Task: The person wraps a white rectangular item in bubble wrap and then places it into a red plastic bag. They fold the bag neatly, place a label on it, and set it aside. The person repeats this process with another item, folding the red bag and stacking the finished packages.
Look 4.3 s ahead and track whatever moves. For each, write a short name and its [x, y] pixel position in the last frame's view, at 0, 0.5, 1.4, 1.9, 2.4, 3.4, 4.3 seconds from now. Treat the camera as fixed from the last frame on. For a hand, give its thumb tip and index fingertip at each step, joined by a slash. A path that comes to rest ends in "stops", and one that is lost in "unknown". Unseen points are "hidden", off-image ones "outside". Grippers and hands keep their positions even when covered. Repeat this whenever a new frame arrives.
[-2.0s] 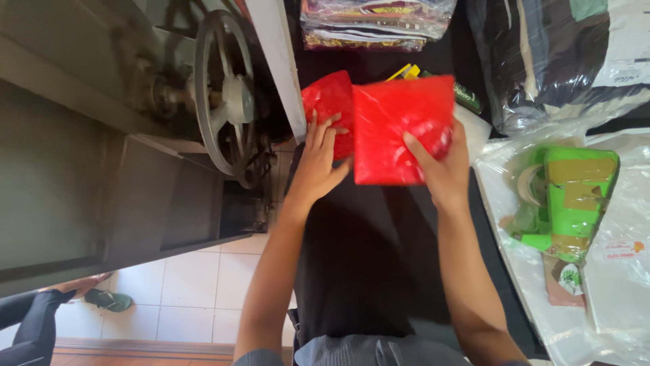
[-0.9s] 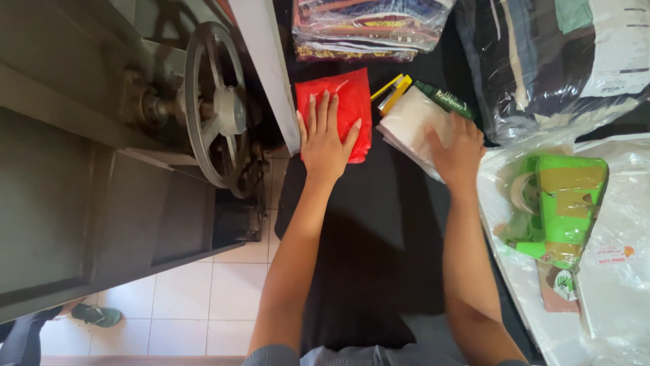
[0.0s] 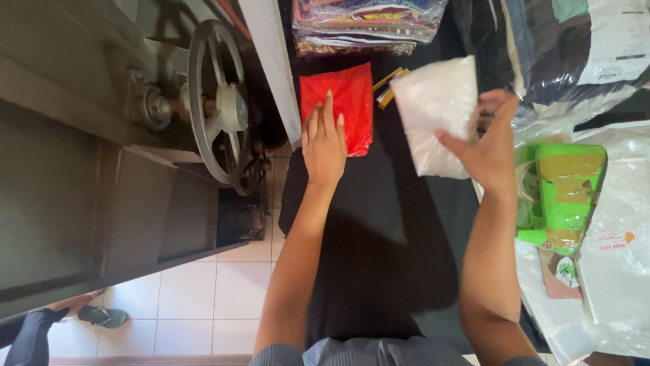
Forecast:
folded white plastic bags: [439, 116] [347, 94] [339, 103] [347, 112] stops
yellow stapler: [387, 88] [387, 88] [393, 82] [397, 85] [390, 98] [402, 124] [411, 137]
dark green glue bottle: [447, 92] [447, 92] [447, 92] [431, 88] [393, 84] [421, 124] [431, 132]
left hand: [344, 118]/[328, 94] [321, 126]/[307, 91] [355, 101]/[351, 74] [356, 103]/[351, 77] [355, 95]/[346, 77] [368, 110]/[354, 78] [384, 123]/[369, 86]
right hand: [436, 133]/[488, 98] [353, 104]/[374, 81] [395, 97]/[400, 69] [430, 103]/[441, 79] [407, 101]/[383, 70] [399, 131]/[410, 117] [405, 144]/[427, 117]

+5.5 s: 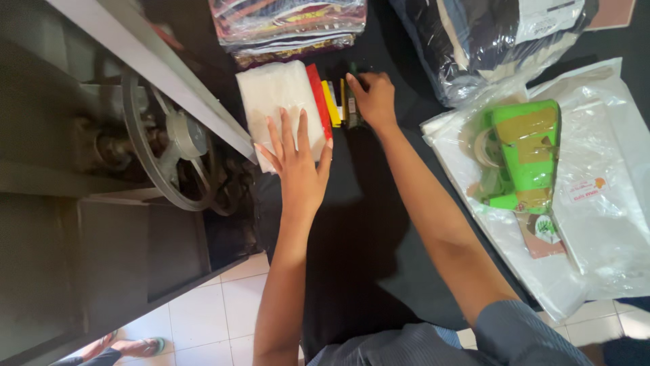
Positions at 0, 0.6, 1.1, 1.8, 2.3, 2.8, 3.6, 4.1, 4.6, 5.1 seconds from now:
plastic-wrapped clothes bundle with paper receipt: [493, 36] [493, 36] [493, 36] [493, 36] [493, 36] [493, 36] outside outside outside outside
left hand: [330, 143]/[303, 111] [352, 158]/[329, 124] [341, 208]/[318, 179] [332, 236]/[308, 214] [339, 242]/[326, 217] [408, 119]/[405, 84] [433, 1]/outside outside [374, 10]/outside [378, 2]/outside
right hand: [347, 78]/[363, 73] [434, 158]/[447, 144] [351, 214]/[365, 182] [341, 239]/[347, 210] [342, 244]/[343, 220] [418, 94]/[433, 58] outside outside outside outside

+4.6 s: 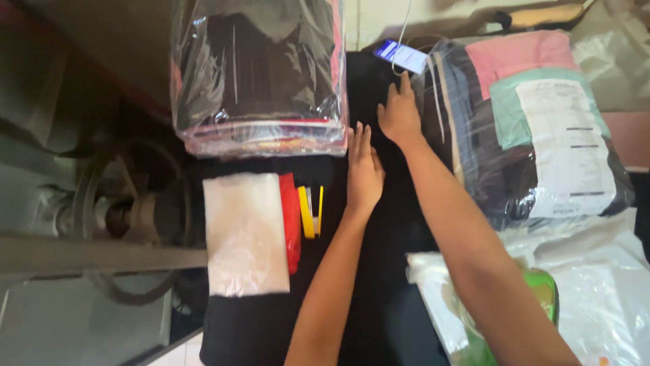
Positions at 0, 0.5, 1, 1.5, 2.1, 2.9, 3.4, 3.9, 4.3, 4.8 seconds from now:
plastic-wrapped clothes bundle with paper receipt: [526, 132] [526, 132] [526, 132] [526, 132] [526, 132] [526, 132] [526, 132] [526, 132] [526, 132] [510, 129]
smartphone with lit screen: [401, 56] [401, 56] [400, 45] [395, 43] [377, 61] [375, 72] stops
left hand: [370, 152]/[366, 126] [378, 142]/[369, 120] [380, 141]/[366, 120] [377, 140]/[364, 121] [377, 142]/[353, 116] [371, 164]/[358, 137] [360, 246]/[354, 218] [323, 354]/[325, 324] [344, 302]/[343, 275] [453, 158]/[423, 156]
right hand: [373, 106]/[386, 83] [365, 69]/[388, 61] [374, 69]/[404, 60] [360, 62]/[399, 53] [349, 81]/[380, 66] [368, 136]/[376, 118] [361, 221]/[368, 197] [329, 349]/[334, 323] [493, 307]/[493, 299] [638, 183]/[601, 168]

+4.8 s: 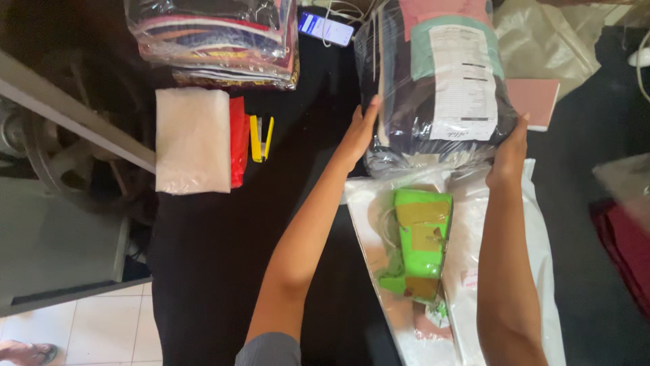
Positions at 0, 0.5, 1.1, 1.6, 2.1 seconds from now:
plastic-wrapped clothes bundle with paper receipt: [437, 81] [392, 114] [297, 266] [300, 294] [260, 324]
left hand: [374, 102]/[357, 107] [314, 116]/[315, 126] [172, 360]/[189, 316] [128, 363]/[168, 317] outside
right hand: [527, 116]/[504, 108] [478, 153]/[467, 133] outside outside/[340, 365] outside/[315, 365]

